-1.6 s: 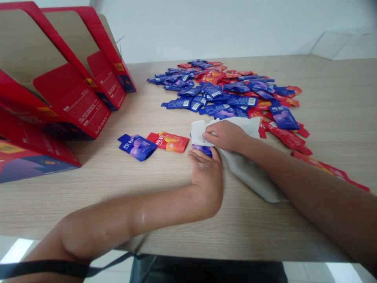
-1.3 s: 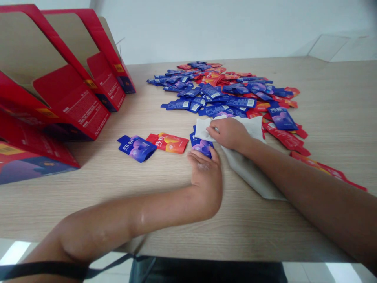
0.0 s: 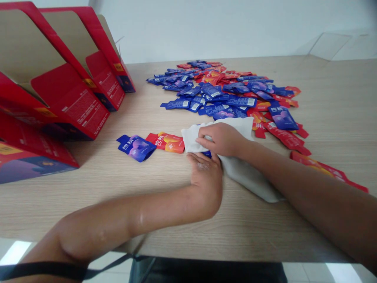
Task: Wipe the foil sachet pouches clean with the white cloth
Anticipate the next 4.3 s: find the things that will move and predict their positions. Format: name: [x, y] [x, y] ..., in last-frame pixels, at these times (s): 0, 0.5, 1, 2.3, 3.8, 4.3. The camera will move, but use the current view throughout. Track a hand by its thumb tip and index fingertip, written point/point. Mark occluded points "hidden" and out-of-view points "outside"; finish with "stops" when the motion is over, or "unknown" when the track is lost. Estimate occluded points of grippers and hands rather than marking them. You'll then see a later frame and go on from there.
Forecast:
right hand: [199, 138]/[203, 141] [204, 135]/[208, 139] [200, 132]/[204, 136] [197, 149]/[201, 144] [204, 138]/[208, 139] [201, 143]/[204, 144]

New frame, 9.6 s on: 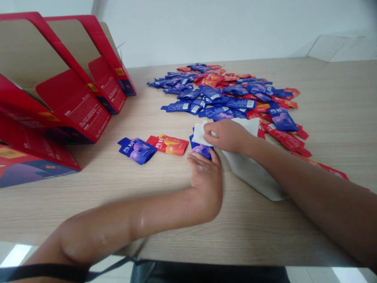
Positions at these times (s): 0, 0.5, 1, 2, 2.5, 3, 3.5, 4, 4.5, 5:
right hand: [206, 136]/[210, 139] [205, 143]/[209, 146] [207, 134]/[211, 137] [209, 133]/[212, 137] [207, 141]/[211, 144] [209, 135]/[212, 138] [207, 143]/[211, 146] [210, 137]/[213, 140] [205, 144]/[210, 147] [211, 134]/[214, 138]

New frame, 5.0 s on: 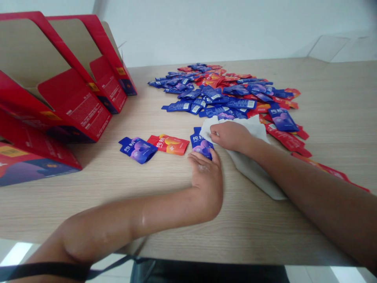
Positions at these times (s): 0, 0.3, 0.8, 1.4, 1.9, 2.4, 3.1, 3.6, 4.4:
white cloth: [242, 160] [237, 162] [239, 161] [236, 163] [240, 160] [237, 163] [241, 159] [238, 162] [234, 165]
right hand: [212, 134]/[215, 138] [206, 140]/[210, 143] [209, 140]/[212, 143] [205, 144]/[210, 148] [211, 137]/[213, 140] [205, 141]/[210, 144] [211, 133]/[214, 137] [206, 143]/[211, 147] [203, 146]/[209, 150]

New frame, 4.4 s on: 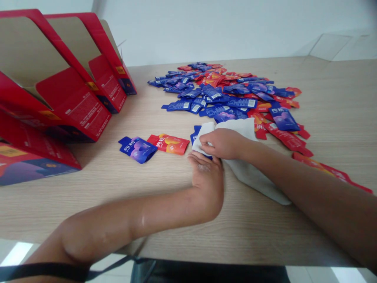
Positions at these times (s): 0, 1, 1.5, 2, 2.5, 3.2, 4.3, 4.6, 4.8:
white cloth: [235, 164] [235, 165] [240, 161] [236, 163] [239, 162] [235, 164] [236, 164] [240, 162] [243, 160]
right hand: [203, 146]/[209, 149] [203, 145]/[208, 148] [209, 139]/[212, 142] [204, 142]/[209, 145] [207, 141]/[211, 144] [204, 146]/[209, 150] [203, 145]/[209, 149] [209, 139]/[212, 141] [211, 135]/[215, 137]

